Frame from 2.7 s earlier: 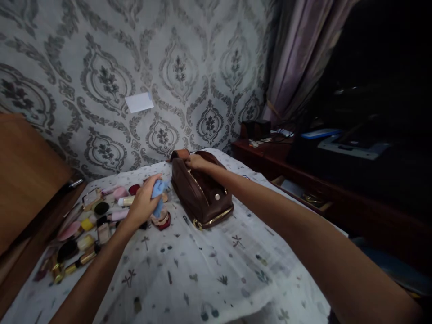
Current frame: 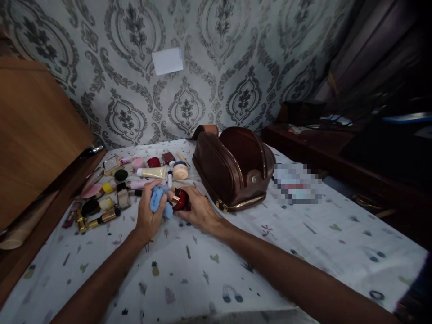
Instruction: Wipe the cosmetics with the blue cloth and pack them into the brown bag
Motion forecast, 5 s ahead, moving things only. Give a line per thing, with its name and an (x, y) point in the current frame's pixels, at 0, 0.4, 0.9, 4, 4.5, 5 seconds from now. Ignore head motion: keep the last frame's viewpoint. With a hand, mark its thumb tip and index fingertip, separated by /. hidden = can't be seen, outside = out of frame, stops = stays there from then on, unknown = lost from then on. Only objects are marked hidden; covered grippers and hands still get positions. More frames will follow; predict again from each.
blue cloth: (159, 201) (170, 205) (166, 206) (167, 204) (168, 202) (161, 201)
left hand: (166, 195)/(162, 183) (179, 203)/(178, 188) (172, 196)/(170, 190) (178, 204)/(175, 188) (180, 202)/(176, 188) (171, 197)/(173, 187)
right hand: (176, 212)/(176, 192) (178, 211)/(174, 192) (179, 212)/(173, 190) (178, 214)/(177, 192) (178, 210)/(175, 190) (174, 215)/(171, 202)

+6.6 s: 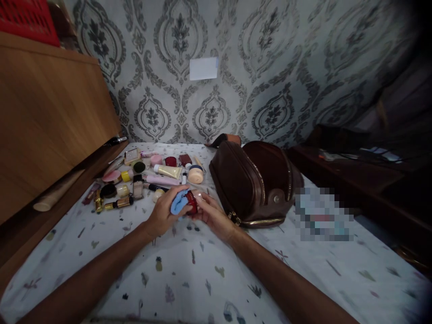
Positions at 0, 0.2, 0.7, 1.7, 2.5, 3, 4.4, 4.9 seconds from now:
blue cloth: (179, 203) (185, 208) (180, 202) (179, 200) (179, 202) (179, 203) (188, 204) (195, 195)
red jar with rose-gold lid: (192, 202) (193, 201) (191, 198) (192, 198) (192, 199) (192, 200) (197, 202) (199, 189)
left hand: (192, 207)/(191, 188) (196, 214)/(194, 187) (190, 204)/(191, 188) (189, 203)/(187, 186) (189, 204)/(189, 188) (183, 208)/(190, 192) (184, 211)/(200, 208) (188, 212)/(204, 210)
right hand: (196, 196)/(191, 198) (197, 195)/(191, 193) (195, 196)/(191, 196) (194, 197)/(192, 189) (192, 200)/(192, 191) (192, 198)/(195, 196) (197, 191)/(198, 196) (204, 184)/(199, 195)

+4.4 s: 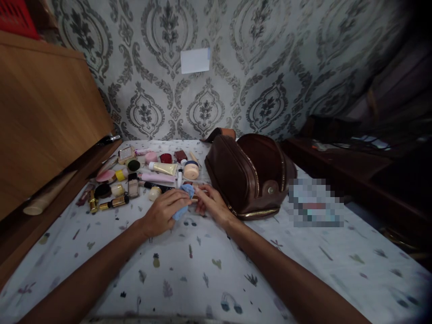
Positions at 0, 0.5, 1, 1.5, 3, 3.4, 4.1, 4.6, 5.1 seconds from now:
blue cloth: (184, 200) (190, 191) (189, 198) (177, 193) (173, 194) (187, 199) (173, 214) (204, 177) (236, 154)
red jar with rose-gold lid: (192, 197) (194, 185) (196, 187) (192, 191) (191, 200) (197, 200) (193, 195) (240, 163) (273, 140)
left hand: (179, 207)/(195, 203) (183, 208)/(199, 205) (183, 216)/(198, 205) (176, 198)/(186, 186) (180, 191)/(180, 184) (187, 206)/(192, 206) (183, 181)/(180, 183) (210, 139)/(209, 149) (241, 144)/(246, 137)
right hand: (192, 186)/(194, 191) (199, 179)/(194, 190) (202, 180)/(197, 191) (200, 184)/(195, 190) (184, 209)/(186, 193) (185, 208)/(188, 198) (181, 212)/(188, 183) (226, 182)/(239, 144) (273, 140)/(276, 132)

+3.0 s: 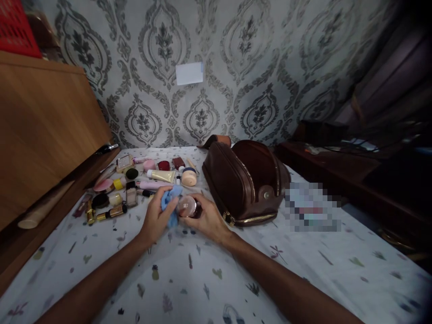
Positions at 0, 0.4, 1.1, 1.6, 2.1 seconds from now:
blue cloth: (171, 202) (185, 206) (171, 223) (200, 184) (230, 161)
red jar with rose-gold lid: (189, 207) (195, 207) (190, 202) (234, 170) (264, 147)
left hand: (178, 199)/(177, 192) (185, 214)/(190, 214) (180, 188)/(178, 190) (205, 148)/(205, 157) (235, 151)/(239, 144)
right hand: (182, 216)/(184, 201) (183, 216)/(186, 206) (179, 220)/(185, 190) (221, 189)/(232, 152) (264, 147)/(267, 140)

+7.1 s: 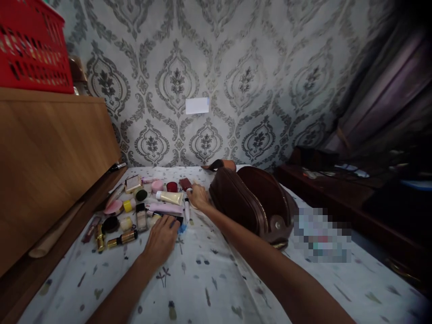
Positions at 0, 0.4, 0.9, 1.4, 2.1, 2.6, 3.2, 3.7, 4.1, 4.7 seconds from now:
blue cloth: (182, 227) (183, 228) (183, 227) (176, 226) (196, 225) (192, 233) (187, 242) (182, 246) (177, 245) (191, 243)
amber bottle with white cap: (186, 184) (184, 184) (184, 183) (187, 211) (197, 232) (191, 239) (194, 241) (195, 237) (195, 242) (200, 242)
left hand: (172, 229)/(178, 229) (174, 230)/(180, 228) (173, 229)/(179, 228) (166, 220)/(174, 218) (196, 247)/(206, 236) (190, 240)/(182, 256) (196, 248)/(200, 227) (194, 245)/(187, 245) (182, 229)/(181, 233) (200, 260)/(200, 227)
right hand: (189, 191)/(190, 190) (183, 190)/(187, 187) (188, 183)/(190, 183) (201, 204)/(197, 201) (201, 222)/(193, 218) (202, 221)/(194, 218) (204, 224)/(193, 218) (206, 220)/(199, 216) (203, 225)/(197, 220) (202, 223)/(199, 217)

